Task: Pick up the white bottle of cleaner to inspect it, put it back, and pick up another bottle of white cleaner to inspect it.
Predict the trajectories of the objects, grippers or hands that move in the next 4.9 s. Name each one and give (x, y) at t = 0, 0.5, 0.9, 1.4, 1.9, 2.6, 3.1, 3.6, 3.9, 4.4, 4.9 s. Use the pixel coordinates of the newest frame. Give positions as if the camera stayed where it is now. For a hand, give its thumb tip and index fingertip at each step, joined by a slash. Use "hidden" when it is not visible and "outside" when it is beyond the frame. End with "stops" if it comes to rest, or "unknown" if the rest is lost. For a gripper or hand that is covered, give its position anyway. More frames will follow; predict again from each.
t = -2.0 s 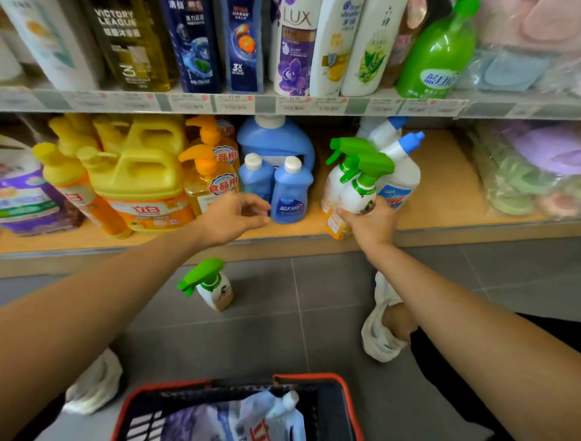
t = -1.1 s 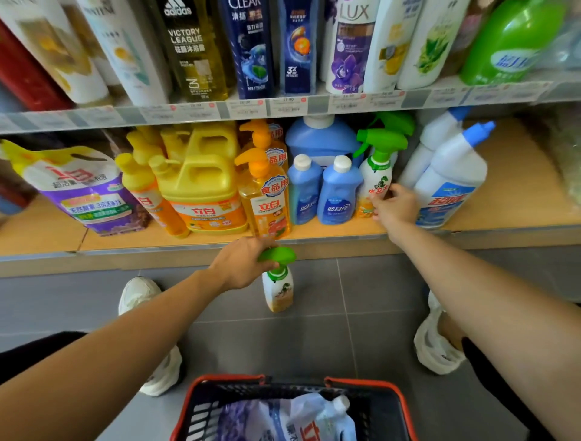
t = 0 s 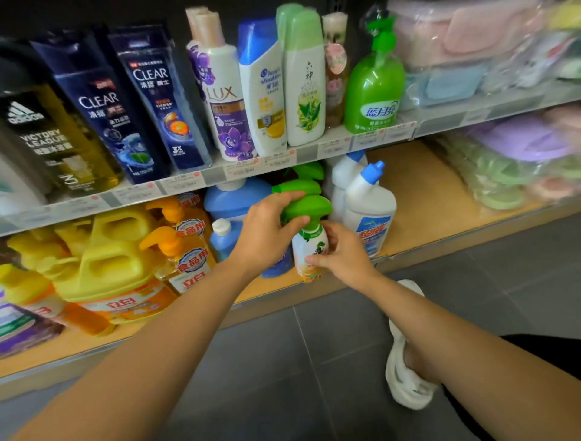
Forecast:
white spray bottle with green trigger: (310, 240) (311, 239) (316, 235) (320, 250) stops
white cleaner bottle with blue cap: (369, 216) (369, 216) (369, 216) (367, 219) (381, 237) (245, 303) (225, 318) (240, 303) (247, 307) (232, 264) (217, 266)
left hand: (307, 217)/(303, 192) (291, 204)/(293, 188) (301, 219)/(305, 198) (308, 232)/(308, 191) (321, 248)/(312, 204) (258, 300)/(250, 247) (239, 311)/(235, 258) (261, 293)/(247, 237) (257, 293)/(253, 251) (173, 232)/(197, 210) (95, 175)/(116, 163)
right hand: (306, 262)/(314, 229) (303, 252)/(314, 231) (316, 253)/(322, 227) (355, 169)/(369, 179) (360, 140)/(402, 155) (237, 208)/(238, 198) (220, 202)/(222, 205) (253, 151)/(285, 190) (245, 181)/(241, 161) (248, 318)/(239, 262) (238, 318)/(260, 227)

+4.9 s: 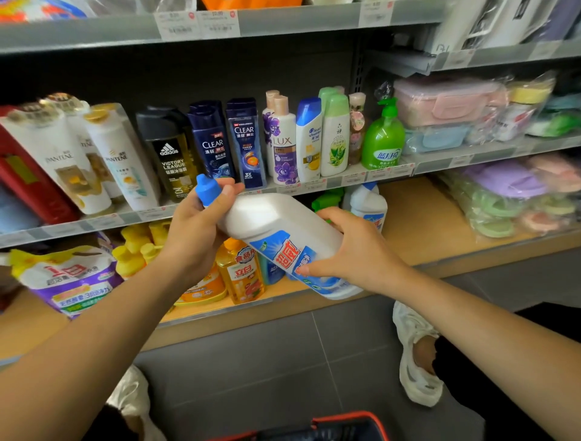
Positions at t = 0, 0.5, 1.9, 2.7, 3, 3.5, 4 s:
white cleaner bottle with blue cap: (286, 241) (293, 251) (292, 272) (273, 276) (277, 277) (297, 271) (286, 279)
left hand: (229, 186)/(233, 181) (216, 191)/(228, 178) (274, 295)/(269, 240) (280, 285)/(266, 233) (284, 288)/(269, 234) (307, 298)/(293, 234) (299, 288)/(286, 233)
right hand: (297, 271)/(310, 221) (306, 271)/(310, 231) (315, 287)/(304, 226) (316, 259)/(307, 237) (309, 259)/(309, 233) (286, 258)/(314, 237) (314, 259)/(289, 242)

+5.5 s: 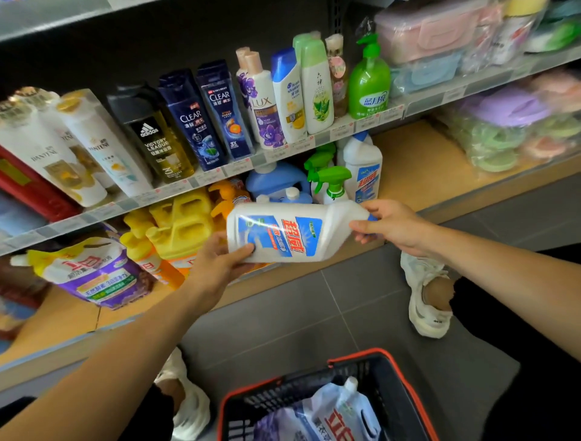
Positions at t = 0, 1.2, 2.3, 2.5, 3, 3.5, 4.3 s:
white cleaner bottle with blue cap: (292, 233) (352, 269) (350, 274) stops
white cleaner bottle with blue cap: (362, 170) (362, 170) (356, 169) (365, 166) (317, 155) (190, 195) (118, 169)
left hand: (253, 244)/(246, 235) (332, 193)/(333, 167) (323, 200)/(326, 166) (323, 204)/(327, 168) (322, 198)/(315, 162) (254, 248)/(253, 227) (254, 271)/(252, 247)
right hand: (350, 226)/(347, 219) (351, 258)/(349, 248) (368, 185)/(377, 162) (377, 183)/(382, 159) (343, 164)/(341, 130) (265, 234)/(251, 200) (253, 200)/(239, 188)

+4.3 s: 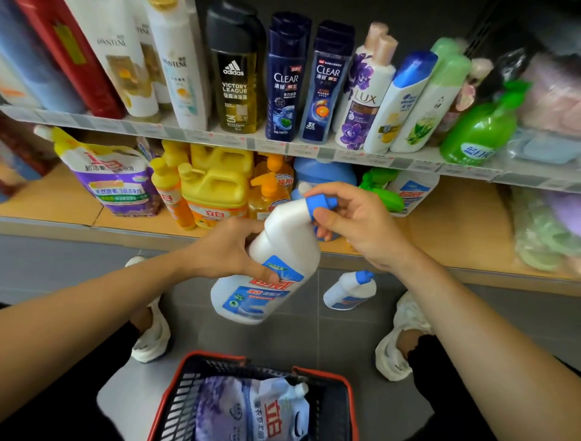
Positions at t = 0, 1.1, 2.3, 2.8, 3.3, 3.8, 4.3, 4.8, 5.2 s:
white cleaner bottle with blue cap: (270, 266) (276, 264) (292, 239) (284, 282) (284, 262) (295, 256) (282, 242) (293, 249) (311, 259)
left hand: (276, 275)/(282, 247) (287, 273)/(288, 245) (265, 233)/(254, 241) (279, 308)/(288, 260) (280, 283)/(282, 244) (281, 284)/(285, 235) (281, 264)/(279, 223) (289, 269)/(288, 232) (302, 279)/(307, 240)
right hand: (312, 211)/(305, 194) (338, 198)/(329, 180) (316, 261)/(324, 234) (291, 284)/(297, 246) (315, 230)/(309, 203) (321, 224)/(321, 218) (319, 249)/(317, 213) (340, 249)/(336, 225) (355, 235)/(360, 232)

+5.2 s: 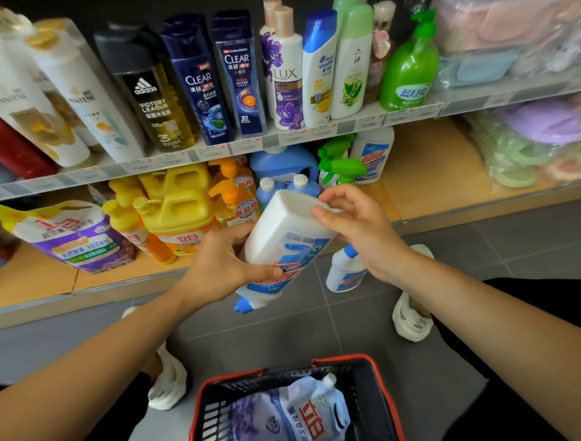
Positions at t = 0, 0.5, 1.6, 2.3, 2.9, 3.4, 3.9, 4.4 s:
white cleaner bottle with blue cap: (285, 247) (288, 249) (321, 278) (352, 303) stops
white cleaner bottle with blue cap: (371, 155) (371, 155) (371, 155) (371, 155) (371, 155) (369, 156) (388, 183) (403, 201)
left hand: (280, 269)/(274, 230) (285, 265)/(281, 231) (279, 266)/(281, 264) (341, 195)/(341, 173) (350, 185)/(353, 158) (351, 185)/(351, 160) (345, 196)/(355, 161) (360, 210)/(354, 173)
right hand: (315, 208)/(319, 203) (341, 206)/(332, 198) (343, 277)/(347, 267) (357, 298)/(358, 295) (382, 173)/(393, 160) (369, 159)/(386, 141) (385, 194)/(394, 173) (403, 207)/(411, 186)

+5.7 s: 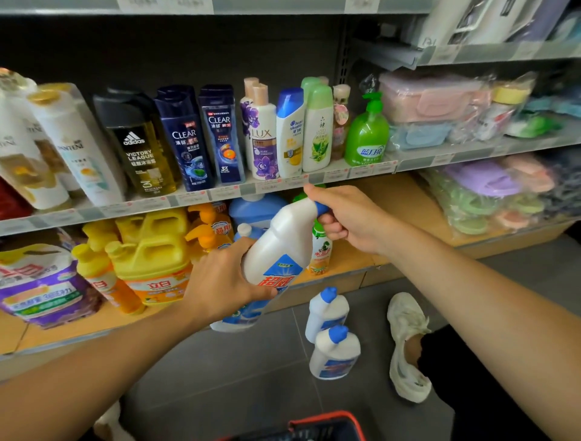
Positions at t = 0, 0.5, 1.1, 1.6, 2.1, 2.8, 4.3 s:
white cleaner bottle with blue cap: (272, 264) (280, 272) (294, 264) (280, 262) (278, 284) (267, 215) (279, 277)
left hand: (280, 287)/(263, 245) (287, 294)/(285, 263) (295, 285)/(296, 256) (285, 287)/(274, 246) (289, 299)/(282, 255) (216, 224)/(216, 189) (255, 287)/(270, 247)
right hand: (304, 187)/(314, 207) (311, 188)/(303, 188) (330, 178)/(319, 162) (315, 203)/(309, 191) (307, 287)/(296, 243) (320, 234)/(326, 205) (279, 282)/(273, 238)

